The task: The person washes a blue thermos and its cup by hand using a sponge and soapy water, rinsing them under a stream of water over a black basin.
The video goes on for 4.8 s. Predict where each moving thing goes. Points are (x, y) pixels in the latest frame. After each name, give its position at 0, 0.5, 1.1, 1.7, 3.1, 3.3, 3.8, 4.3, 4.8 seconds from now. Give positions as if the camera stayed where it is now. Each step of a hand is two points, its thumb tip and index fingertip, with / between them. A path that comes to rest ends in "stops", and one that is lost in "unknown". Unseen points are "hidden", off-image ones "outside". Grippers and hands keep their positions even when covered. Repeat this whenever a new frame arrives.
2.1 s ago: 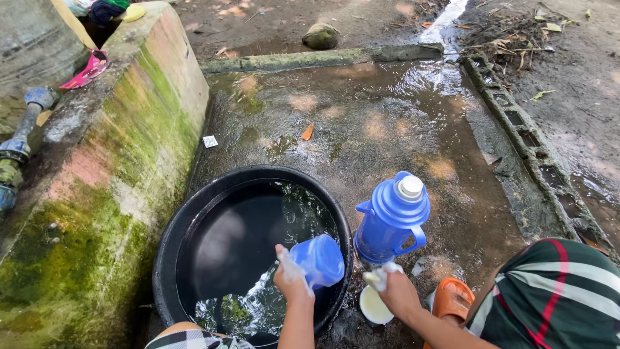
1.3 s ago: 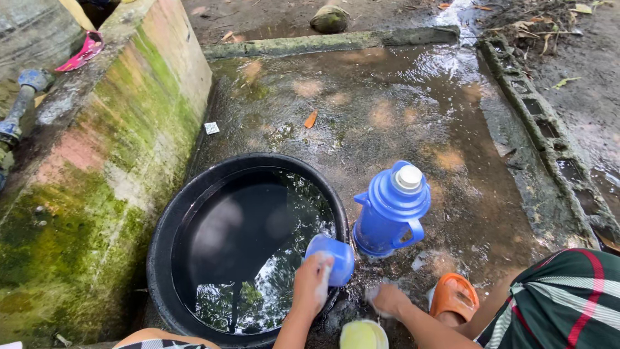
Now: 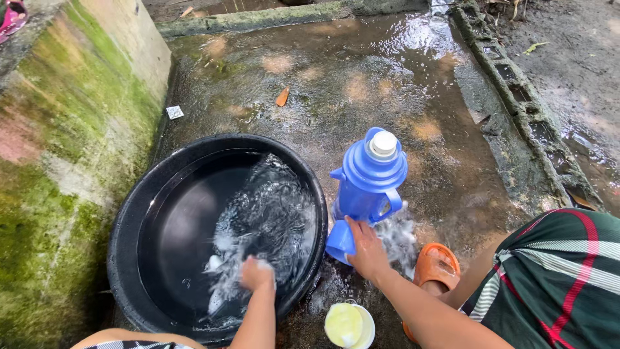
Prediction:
blue plastic cup: (341, 242) (344, 247) (343, 235) (339, 256) (328, 221) (302, 222) (283, 239) (296, 234) (311, 167)
left hand: (262, 256)/(257, 252) (314, 228)/(319, 228) (350, 240)/(359, 251) (256, 261)/(253, 269) (332, 216)/(318, 211) (284, 214)/(288, 217) (261, 233)/(281, 235) (271, 217)/(300, 220) (294, 150)/(299, 144)
right hand: (349, 258)/(348, 218) (350, 249)/(356, 223) (352, 244)/(355, 239) (347, 253)/(353, 243) (333, 235)/(333, 241) (323, 224)/(322, 230) (296, 246)/(295, 237) (300, 261)/(296, 252) (344, 155)/(334, 156)

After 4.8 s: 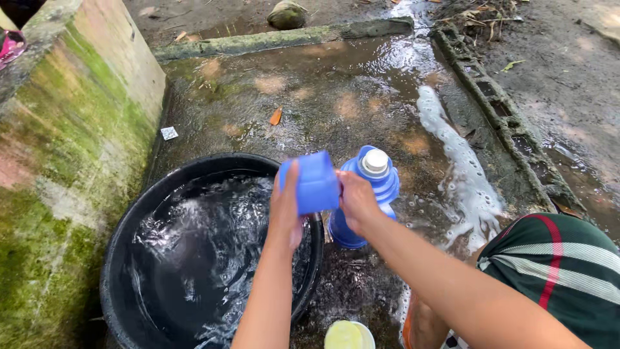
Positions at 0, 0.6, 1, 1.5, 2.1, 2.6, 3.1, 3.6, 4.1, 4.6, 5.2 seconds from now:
blue plastic cup: (310, 183) (310, 167) (266, 223) (262, 246) (288, 195) stops
round yellow sponge: (343, 336) (343, 336) (337, 343) (369, 272) (415, 168) (385, 171) (376, 186) (385, 181) (385, 166) (377, 155) (376, 153)
blue thermos with white stopper: (368, 194) (368, 194) (368, 194) (368, 194) (366, 183) stops
left hand: (293, 167)/(297, 161) (301, 153)/(282, 147) (238, 214)/(261, 215) (236, 228)/(212, 244) (370, 168)/(352, 145) stops
right hand: (341, 171)/(331, 172) (358, 169)/(358, 161) (338, 336)/(325, 325) (341, 331)/(336, 318) (402, 183)/(414, 177) (381, 193)/(382, 176) (378, 206)/(376, 190) (386, 200)/(387, 182) (392, 182)/(388, 169) (386, 168)/(381, 157) (384, 172)/(382, 158)

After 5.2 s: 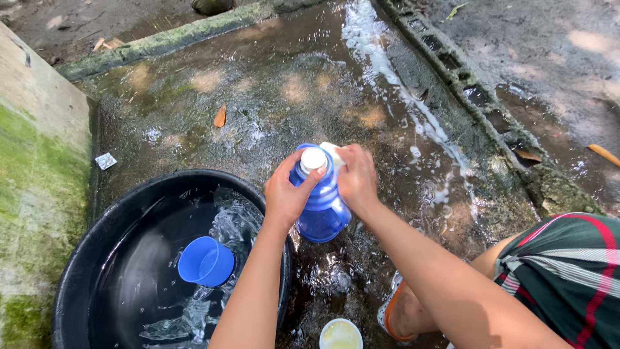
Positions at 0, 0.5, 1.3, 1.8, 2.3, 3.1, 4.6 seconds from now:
round yellow sponge: (331, 154) (322, 149) (346, 176) (319, 152) (315, 151) (339, 162) (341, 167)
blue thermos with white stopper: (320, 195) (319, 195) (322, 198) (326, 198) (327, 198) (329, 199) (329, 212)
left hand: (322, 171)/(305, 153) (323, 172)/(305, 153) (326, 174)/(307, 155) (325, 177)/(307, 157) (325, 178)/(308, 158) (325, 184)/(310, 156) (328, 233)/(300, 177)
right hand: (346, 170)/(341, 154) (334, 159)/(327, 150) (353, 187)/(345, 172) (333, 168)/(325, 155) (332, 165)/(323, 154) (352, 184)/(346, 174) (353, 181)/(344, 168)

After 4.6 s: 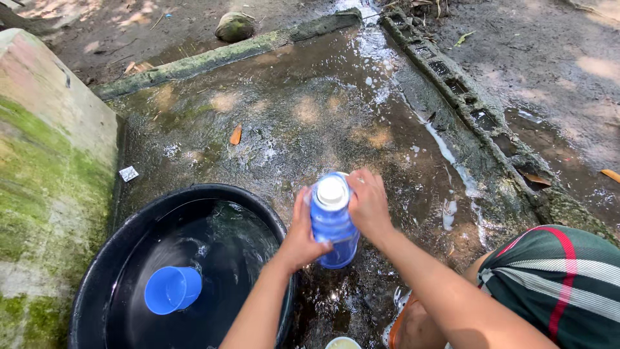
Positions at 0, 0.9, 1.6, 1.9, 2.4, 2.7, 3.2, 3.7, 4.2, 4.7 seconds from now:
round yellow sponge: (345, 177) (356, 210) (353, 209) (351, 188) (352, 191) (358, 213) (350, 227) (346, 183) (357, 198) (349, 176)
blue thermos with white stopper: (333, 222) (328, 220) (328, 222) (326, 222) (329, 221) (327, 220) (327, 217) (326, 219) (328, 217) (334, 203)
left hand: (331, 240)/(306, 186) (327, 233)/(307, 184) (326, 234)/(305, 184) (324, 234)/(304, 185) (317, 238)/(303, 185) (316, 237)/(304, 185) (316, 233)/(303, 182) (314, 234)/(303, 182) (315, 232)/(303, 181) (356, 208)/(304, 193)
right hand: (355, 191)/(348, 179) (358, 231)/(357, 219) (356, 224)/(352, 208) (352, 207)/(352, 197) (363, 207)/(362, 195) (360, 230)/(358, 218) (350, 248)/(348, 230) (352, 192)/(349, 183) (360, 220)/(356, 208) (347, 183)/(337, 178)

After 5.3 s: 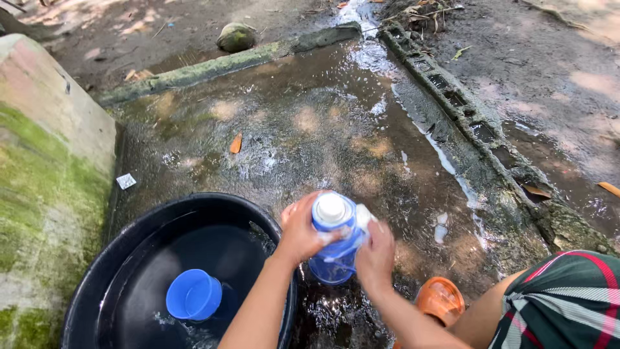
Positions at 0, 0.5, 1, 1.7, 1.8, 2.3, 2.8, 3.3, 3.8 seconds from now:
round yellow sponge: (364, 217) (363, 228) (364, 209) (366, 217) (357, 202) (362, 220) (361, 226) (355, 235) (361, 226)
left hand: (346, 237)/(327, 194) (346, 233)/(328, 193) (347, 235)/(327, 193) (347, 236)/(329, 196) (347, 235)/(328, 195) (346, 233)/(327, 194) (344, 238)/(327, 192) (338, 251)/(329, 194) (337, 251)/(330, 194)
right hand: (367, 231)/(361, 219) (365, 250)/(360, 235) (368, 226)/(365, 215) (369, 237)/(364, 224) (362, 219)/(356, 208) (364, 233)/(365, 224) (359, 237)/(360, 230) (354, 247)/(356, 239) (356, 240)/(357, 234)

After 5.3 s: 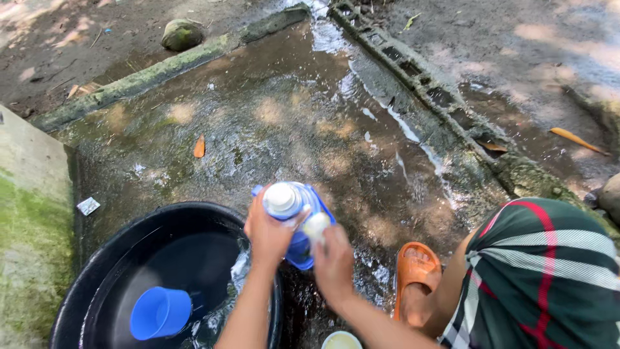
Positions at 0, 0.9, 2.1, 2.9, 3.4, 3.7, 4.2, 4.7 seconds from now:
round yellow sponge: (317, 226) (310, 183) (289, 179) (289, 180) (301, 183) (294, 187) (280, 184) (297, 176)
left hand: (307, 216)/(273, 187) (308, 212)/(273, 188) (307, 215)/(273, 191) (309, 230)/(274, 189) stops
right hand: (316, 238)/(317, 228) (321, 191)/(318, 184) (299, 184)/(296, 180) (302, 191)/(298, 184) (309, 187)/(303, 180) (303, 205)/(298, 195) (295, 203)/(288, 195) (295, 177)/(294, 169)

